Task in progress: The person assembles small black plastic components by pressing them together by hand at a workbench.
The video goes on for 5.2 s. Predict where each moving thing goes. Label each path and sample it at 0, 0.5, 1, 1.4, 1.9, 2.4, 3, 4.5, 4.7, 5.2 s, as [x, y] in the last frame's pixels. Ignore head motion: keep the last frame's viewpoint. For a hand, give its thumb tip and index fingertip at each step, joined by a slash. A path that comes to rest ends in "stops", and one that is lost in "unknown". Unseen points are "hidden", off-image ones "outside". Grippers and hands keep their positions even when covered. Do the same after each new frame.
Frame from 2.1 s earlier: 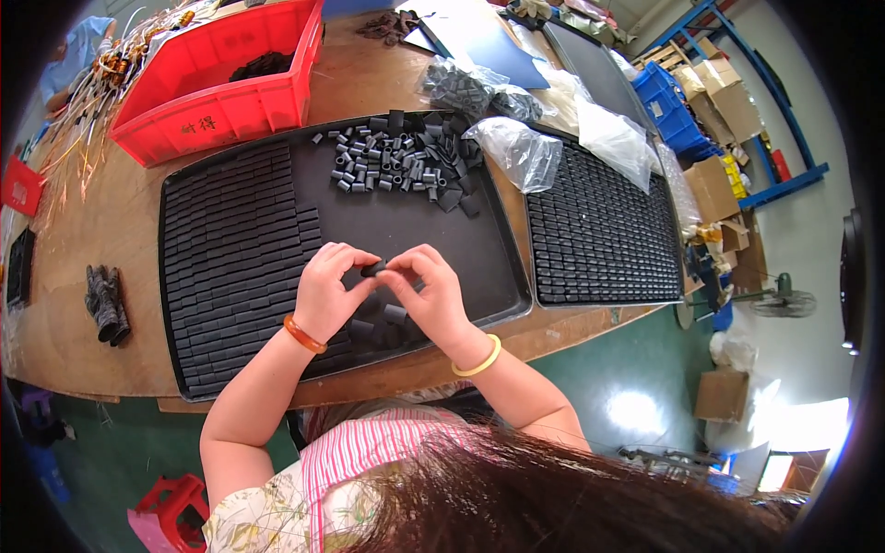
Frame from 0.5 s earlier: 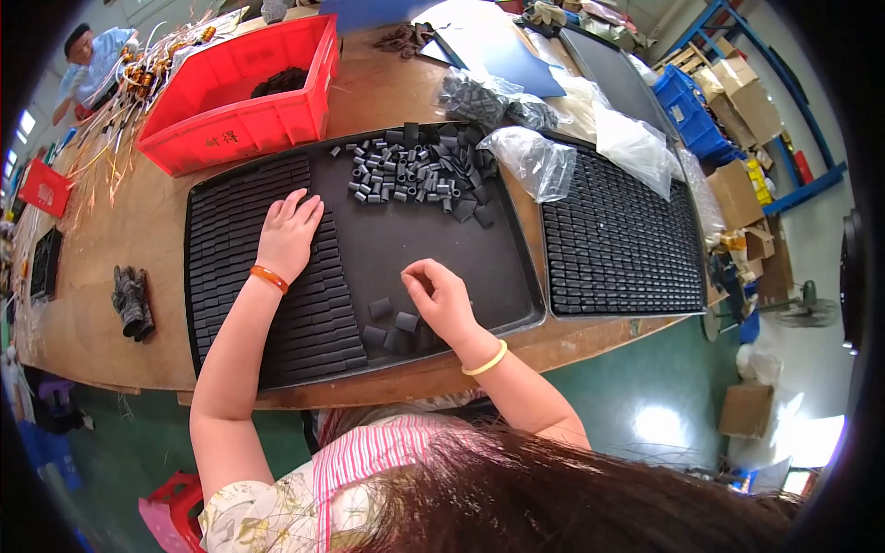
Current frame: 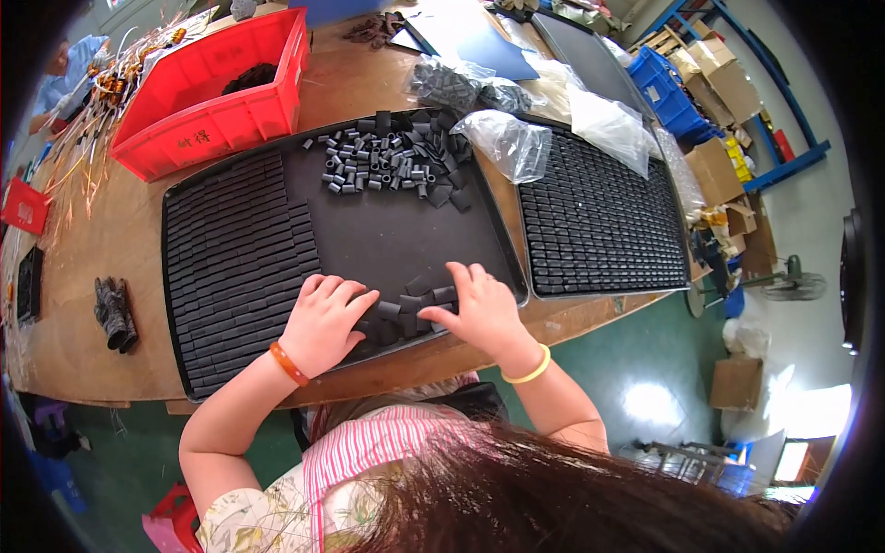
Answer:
black plastic sleeve: hidden hidden [400, 277] [410, 277] [423, 271] [426, 260] [365, 269] [373, 254] [378, 261] [376, 269]
left hand: [359, 329]/[375, 295] [366, 310]/[381, 278] [387, 294]/[389, 280] [389, 283]/[400, 264] [371, 271]/[389, 250] [360, 247]/[377, 239] [357, 238]/[382, 240] [358, 255]/[359, 249] [376, 277]/[375, 249] [378, 278]/[373, 264]
right hand: [430, 308]/[452, 265] [402, 313]/[409, 284] [412, 294]/[411, 277] [416, 288]/[415, 275] [425, 278]/[425, 255] [421, 273]/[426, 252] [364, 276]/[376, 259] [377, 263]/[390, 262] [382, 267]/[393, 265] [417, 195]/[433, 164]

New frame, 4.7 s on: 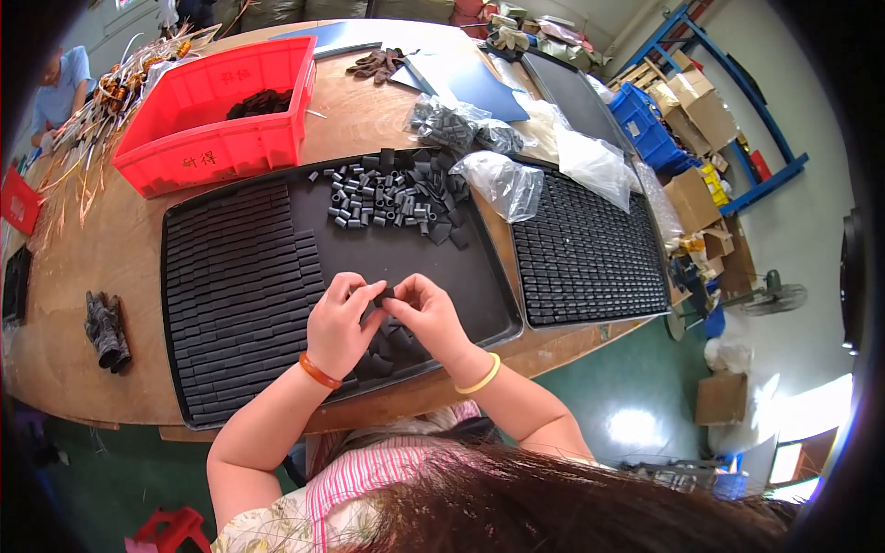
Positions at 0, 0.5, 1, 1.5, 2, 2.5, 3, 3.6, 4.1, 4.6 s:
black plastic sleeve: [383, 294] [381, 302] [382, 304] [386, 306] [386, 307] [377, 300] [361, 288] [359, 284] [303, 219] hidden
handful of small black tubes: hidden hidden hidden [429, 208] [446, 237] [433, 255] [391, 279] [392, 285] [414, 277] hidden
left hand: [381, 309]/[381, 282] [382, 310]/[379, 297] [383, 314]/[379, 299] [389, 315]/[383, 302] [389, 317]/[383, 302] [380, 311]/[377, 295] [364, 297]/[360, 285] [362, 296]/[359, 279] [304, 228]/[302, 218] [287, 233]/[297, 223]
right hand: [386, 300]/[396, 299] [415, 231]/[432, 202] [406, 227]/[420, 210] [419, 209]/[428, 199] [449, 216]/[433, 214] [430, 224]/[416, 225] [374, 280]/[373, 269] [368, 290]/[376, 281] [399, 248]/[393, 251] [409, 233]/[398, 243]

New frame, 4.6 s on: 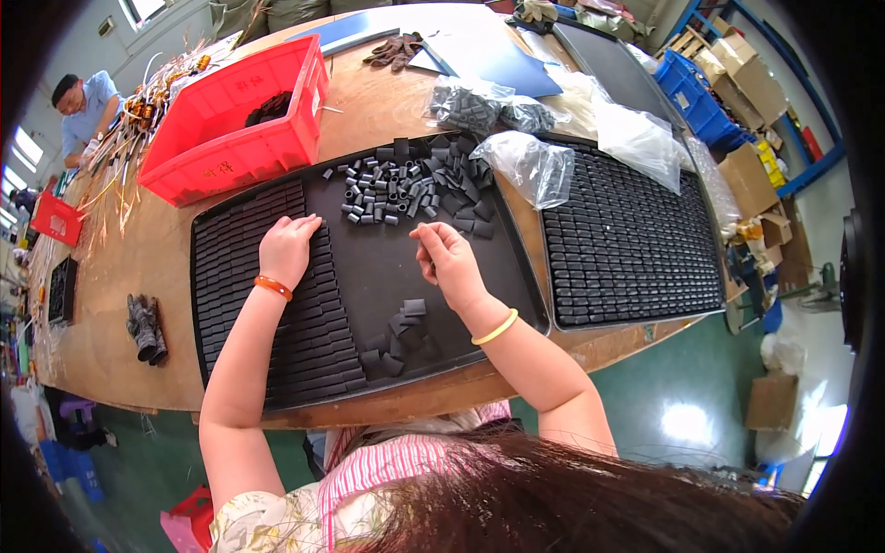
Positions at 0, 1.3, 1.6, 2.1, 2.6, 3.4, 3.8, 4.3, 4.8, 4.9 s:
black plastic sleeve: hidden hidden [376, 268] [366, 271] [365, 281] [351, 258] [317, 215] [315, 217] stops
left hand: [306, 232]/[317, 221] [379, 303]/[386, 256] [383, 291]/[377, 263] [370, 282]/[367, 268] [378, 290]/[374, 278] [352, 269]/[349, 254] [314, 221]/[315, 212] [313, 229]/[318, 212] [387, 300]/[388, 247] [380, 290]/[379, 249]
right hand: [422, 227]/[412, 238] [377, 303]/[376, 293] [392, 269]/[398, 266] [395, 261]/[389, 252] [386, 276]/[392, 261] [387, 274]/[394, 266] [384, 276]/[392, 270] [387, 267]/[394, 263] [383, 286]/[388, 278] [387, 277]/[394, 270]

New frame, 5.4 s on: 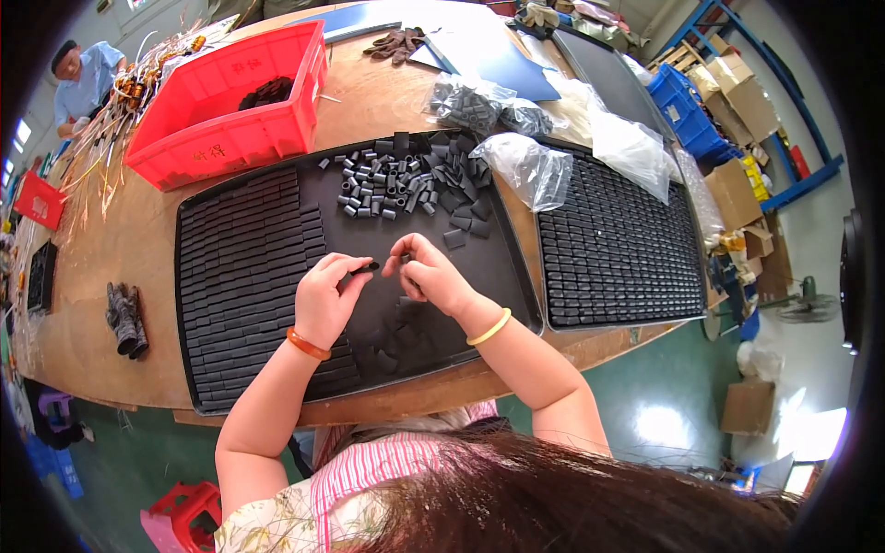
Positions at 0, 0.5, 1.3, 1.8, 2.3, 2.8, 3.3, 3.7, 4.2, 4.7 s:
black plastic sleeve: [365, 267] [368, 268] [369, 271] [314, 206] [312, 202] stops
left hand: [367, 277]/[368, 260] [369, 280]/[372, 261] [370, 282]/[373, 261] [316, 215]/[316, 205] [301, 207]/[308, 197] [385, 272]/[379, 239] [376, 282]/[379, 248] [370, 277]/[371, 261] stops
right hand: [404, 269]/[392, 255] [385, 268]/[388, 258] [382, 278]/[387, 267] [399, 257]/[400, 252] [395, 259]/[398, 256] [376, 289]/[373, 275] [384, 274]/[391, 267] [391, 267]/[390, 260] [394, 256]/[390, 239] [383, 269]/[398, 252]

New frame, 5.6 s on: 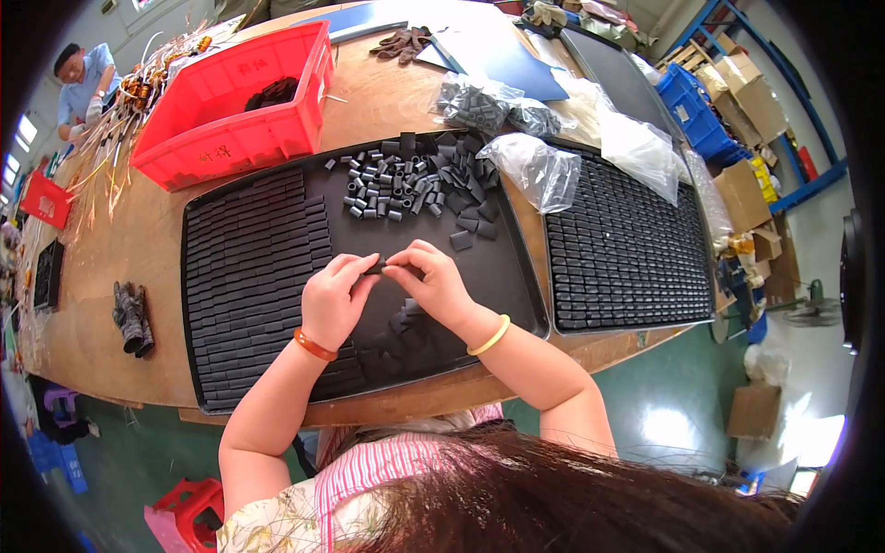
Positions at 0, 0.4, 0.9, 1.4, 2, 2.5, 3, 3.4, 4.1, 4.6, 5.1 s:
black plastic sleeve: [375, 267] [312, 187] [313, 189] [314, 192] [314, 192] [314, 192] [314, 192] [314, 192] hidden hidden hidden
black plastic sleeve: hidden hidden hidden hidden [374, 264] [370, 261] [377, 269] [375, 268] [310, 182] stops
left hand: [370, 275]/[374, 255] [311, 193]/[309, 188] [302, 204]/[310, 196] [395, 269]/[388, 242] [376, 275]/[374, 251] [371, 273]/[376, 251] [379, 281]/[383, 259] [378, 279]/[382, 259] [309, 189]/[312, 179] [294, 208]/[309, 185] [302, 225]/[320, 199]
right hand: [389, 271]/[392, 264] [389, 267]/[393, 263] [389, 264]/[392, 261] [374, 302]/[374, 283] [386, 267]/[390, 267] [401, 256]/[392, 259] [389, 263]/[397, 258] [385, 275]/[392, 267] [386, 270]/[390, 266] [389, 266]/[393, 263] [416, 302]/[419, 286]

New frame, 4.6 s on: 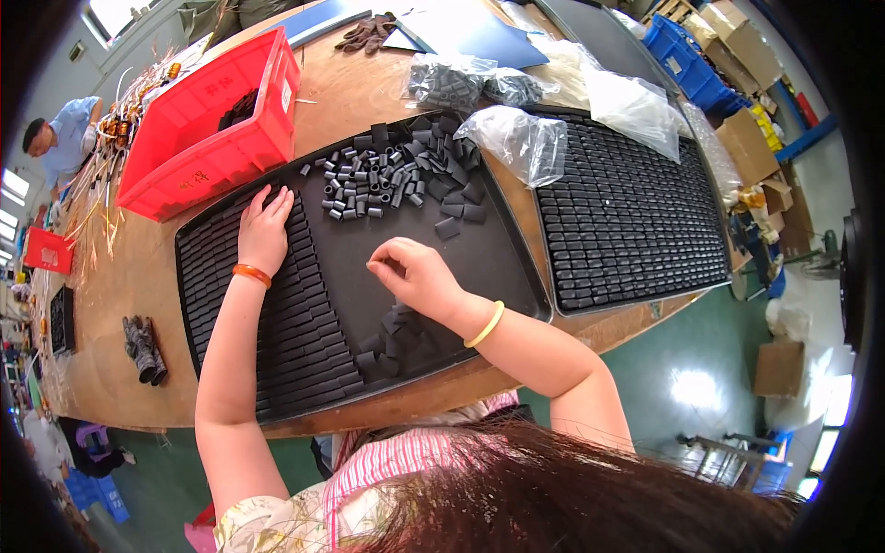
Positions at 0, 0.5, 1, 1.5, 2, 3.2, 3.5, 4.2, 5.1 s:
handful of small black tubes: [394, 265] [408, 264] [422, 262] [435, 260] hidden hidden hidden hidden hidden
black plastic sleeve: hidden hidden [414, 294] [358, 277] [350, 274] [350, 267] [286, 188] hidden [282, 191]
left hand: [279, 219]/[290, 193] [284, 237]/[297, 208] [393, 306]/[406, 288] [361, 289]/[355, 268] [357, 284]/[352, 267] [345, 277]/[341, 262] [286, 195]/[285, 183] [272, 214]/[282, 185] [379, 325]/[372, 319]
right hand: [375, 266]/[378, 262] [408, 298]/[410, 281] [417, 301]/[420, 284] [426, 209]/[412, 230] [391, 233]/[384, 230] [364, 273]/[369, 265] [363, 270]/[367, 266] [379, 253]/[386, 251] [412, 323]/[418, 293]

